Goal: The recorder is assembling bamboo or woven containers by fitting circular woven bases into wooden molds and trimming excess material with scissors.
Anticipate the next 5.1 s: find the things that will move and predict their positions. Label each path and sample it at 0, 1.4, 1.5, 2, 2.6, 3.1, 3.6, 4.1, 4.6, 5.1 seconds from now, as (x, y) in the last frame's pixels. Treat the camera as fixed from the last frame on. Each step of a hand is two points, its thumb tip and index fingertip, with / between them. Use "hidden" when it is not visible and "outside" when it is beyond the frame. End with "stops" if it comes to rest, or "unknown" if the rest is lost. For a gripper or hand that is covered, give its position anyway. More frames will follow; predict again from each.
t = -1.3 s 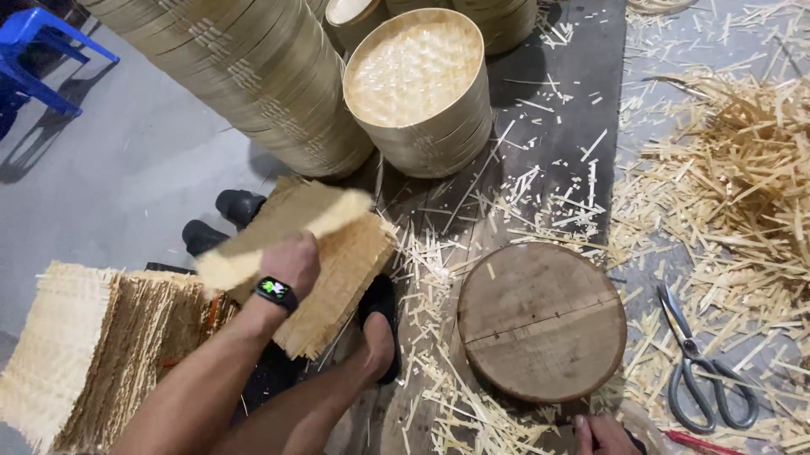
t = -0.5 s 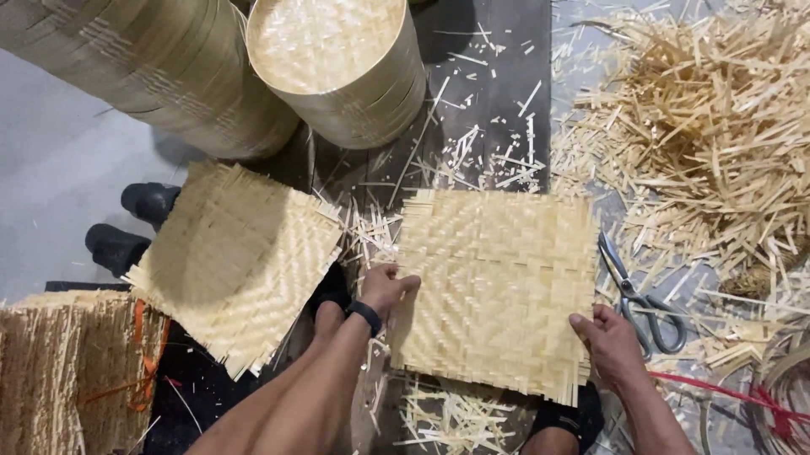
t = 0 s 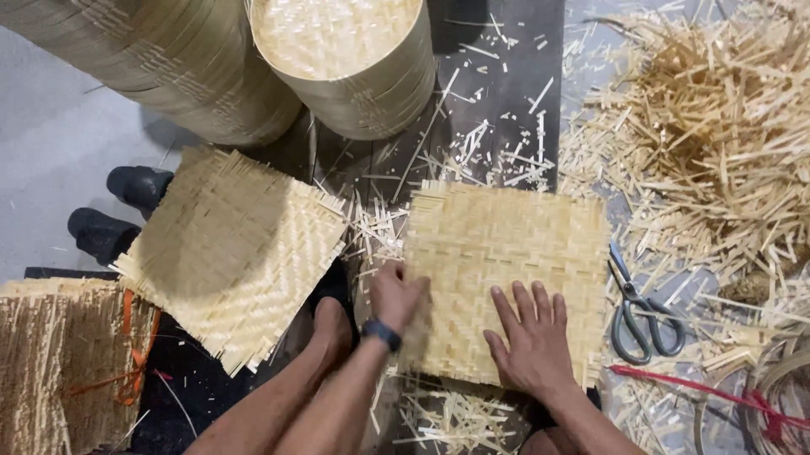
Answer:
square woven bamboo mat: (504, 283) (558, 311) (544, 306) (508, 284) (500, 290) (490, 301) (518, 300) stops
thin bamboo hoop: hidden hidden hidden hidden hidden hidden (611, 315) (549, 276) (517, 253) (504, 274)
left hand: (420, 277)/(409, 275) (542, 389)/(537, 388) (514, 359)/(510, 365) (428, 276)/(409, 286) (477, 349)/(490, 291) (474, 370)/(484, 302) (453, 231)/(472, 246) (412, 237)/(422, 256) (410, 254)/(417, 248) (416, 268)/(418, 252)
right hand: (488, 332)/(498, 288) (504, 338)/(508, 300) (495, 328)/(505, 285) (494, 332)/(508, 283) (658, 335)/(709, 309) outside (756, 406)/(789, 344) (698, 268)/(686, 226) (618, 275)/(624, 253) (586, 281)/(597, 271)

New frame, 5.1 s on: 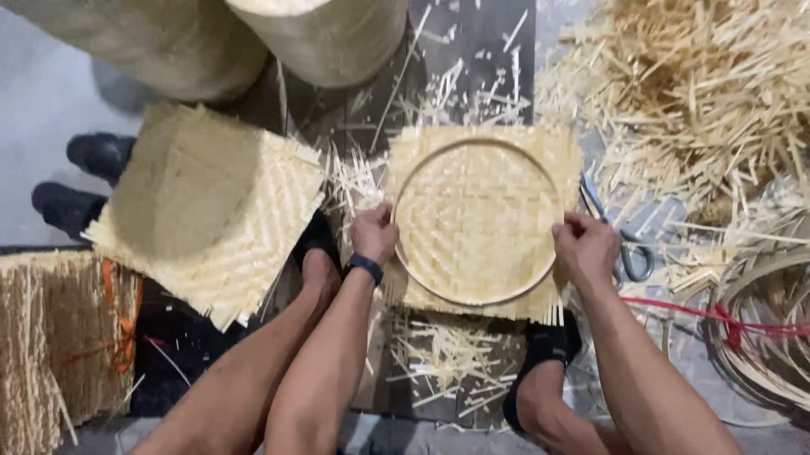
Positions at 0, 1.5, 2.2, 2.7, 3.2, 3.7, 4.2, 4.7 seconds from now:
square woven bamboo mat: (481, 220) (481, 200) (487, 208) (483, 214) (484, 225) (483, 238) (476, 232) (433, 198)
thin bamboo hoop: (478, 221) (481, 219) (487, 218) (482, 221) (482, 230) (480, 241) (475, 236) (432, 200)
left hand: (390, 222)/(391, 206) (476, 160)/(472, 137) (484, 140)/(477, 148) (483, 138)/(464, 153) (481, 147)/(466, 163) (454, 149)/(452, 138) (408, 167)/(405, 213) (338, 169)/(318, 167)
right hand: (558, 222)/(569, 211) (434, 294)/(448, 243) (501, 139)/(502, 134) (544, 168)/(548, 183) (525, 157)/(532, 179) (469, 154)/(474, 130) (421, 166)/(453, 165) (542, 199)/(554, 188)

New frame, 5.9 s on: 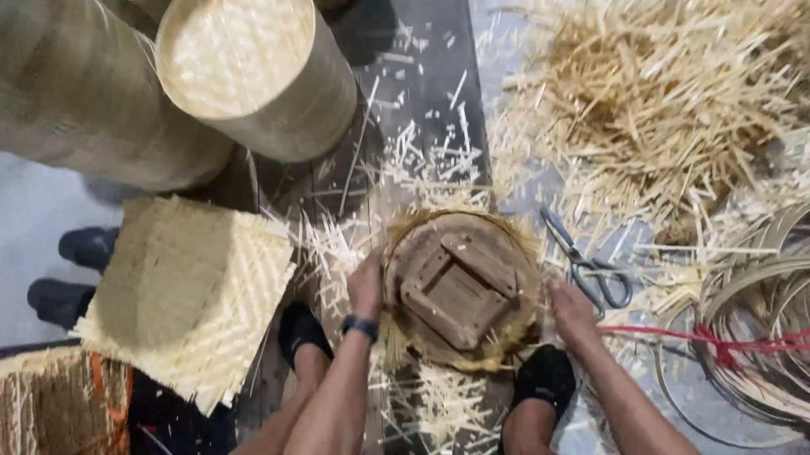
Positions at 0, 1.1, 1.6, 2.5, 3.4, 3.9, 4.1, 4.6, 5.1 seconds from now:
square woven bamboo mat: (461, 288) (446, 287) (451, 294) (448, 303) stops
round wooden mold: (461, 288) (448, 287) (453, 294) (450, 303) stops
thin bamboo hoop: (461, 288) (448, 287) (453, 294) (450, 303) stops
large grey metal scissors: (585, 265) (531, 288) (573, 280) (614, 266) (625, 239) (634, 253) (590, 240) (586, 244) (600, 251)
left hand: (370, 262)/(383, 261) (487, 305)/(476, 260) (480, 327)/(486, 276) (450, 350)/(484, 314) (481, 260)/(426, 275) (494, 299)/(443, 273) (493, 303)/(446, 278) (492, 326)/(458, 281) (478, 350)/(465, 293)
right hand: (554, 285)/(550, 292) (552, 299)/(568, 296) (555, 291)/(576, 286) (551, 287)/(571, 275) (543, 279)/(558, 271) (551, 283)/(567, 281) (518, 267)/(544, 255) (532, 268)/(552, 263) (532, 279)/(551, 270)

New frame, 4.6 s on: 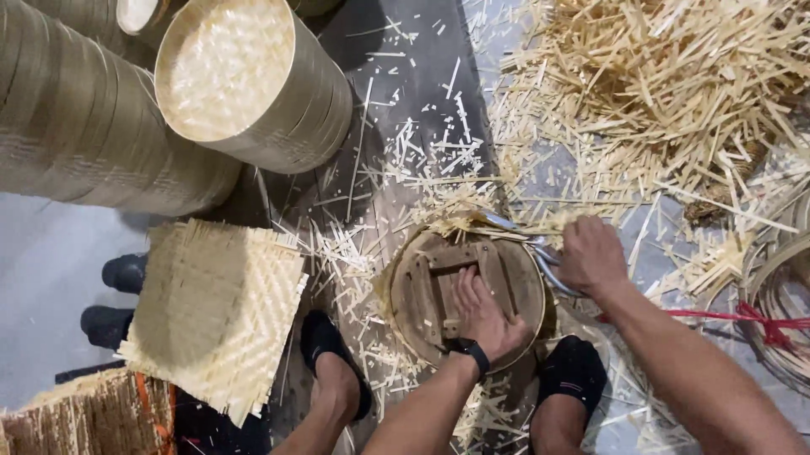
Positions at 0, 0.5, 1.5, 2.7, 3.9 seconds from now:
large grey metal scissors: (534, 245) (548, 252) (559, 252) (536, 231) (549, 231)
left hand: (515, 317)/(475, 273) (502, 343)/(485, 285) (523, 321)/(480, 273) (512, 350)/(496, 291) (455, 351)/(480, 325)
right hand: (558, 253)/(580, 245) (558, 264)/(580, 253) (571, 243)/(562, 220) (565, 250)/(578, 233) (567, 252)/(564, 235)

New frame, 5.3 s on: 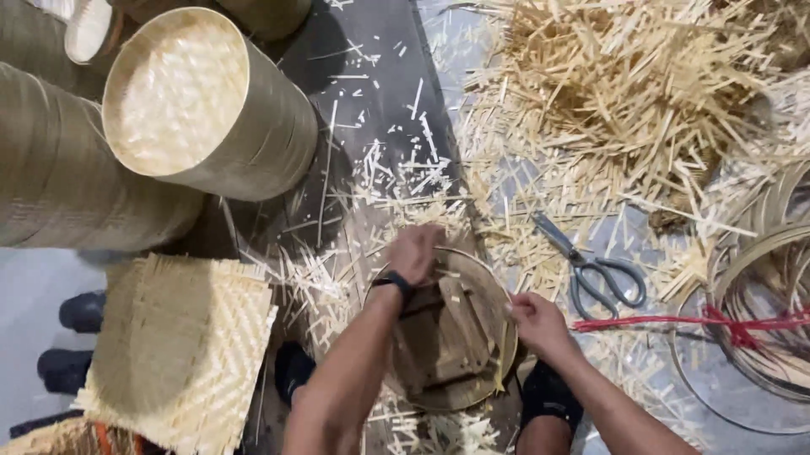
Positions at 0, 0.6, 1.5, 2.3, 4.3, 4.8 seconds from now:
square woven bamboo mat: hidden hidden hidden (433, 265) (337, 124) (168, 75)
round wooden mold: (443, 329) (445, 319) (451, 278) (455, 270) (423, 292) (423, 292)
thin bamboo hoop: (443, 329) (442, 321) (447, 282) (441, 274) (337, 124) (168, 75)
left hand: (434, 229)/(430, 230) (379, 280)/(370, 278) (425, 347)/(428, 346) (404, 323)/(381, 295) (328, 214)/(338, 214) (221, 145)/(228, 127)
right hand: (508, 307)/(513, 305) (513, 329)/(518, 324) (520, 312)/(527, 314) (471, 263)/(448, 257) (552, 351)/(549, 351) unknown

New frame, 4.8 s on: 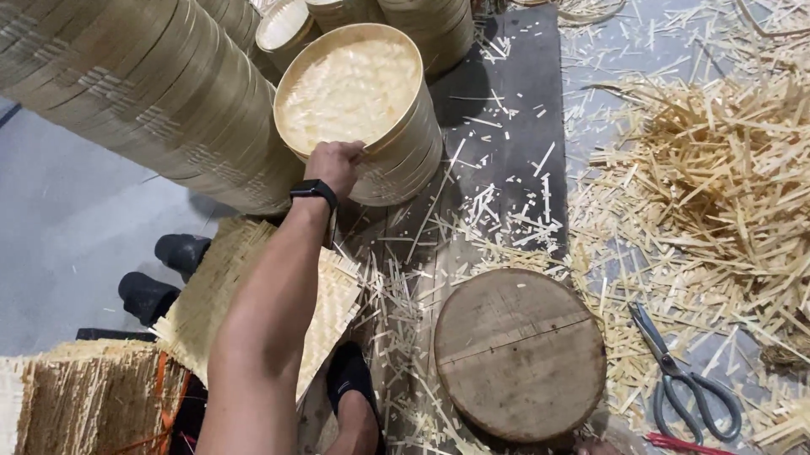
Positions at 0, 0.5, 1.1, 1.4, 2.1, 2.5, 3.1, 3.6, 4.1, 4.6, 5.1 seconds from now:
square woven bamboo mat: (253, 310) (253, 310) (269, 306) (252, 297) (525, 352) (521, 347) (531, 347) (520, 350) (519, 350) (516, 347) (532, 348)
left hand: (354, 158)/(365, 144) (359, 176)/(352, 140) (293, 312)/(291, 314) (285, 286)/(281, 300) (439, 334)/(421, 325) (442, 330)/(427, 323) (451, 343)/(452, 341) (481, 383)/(504, 330) (499, 424)/(517, 354) (500, 420)/(517, 352) (516, 392)/(522, 336)

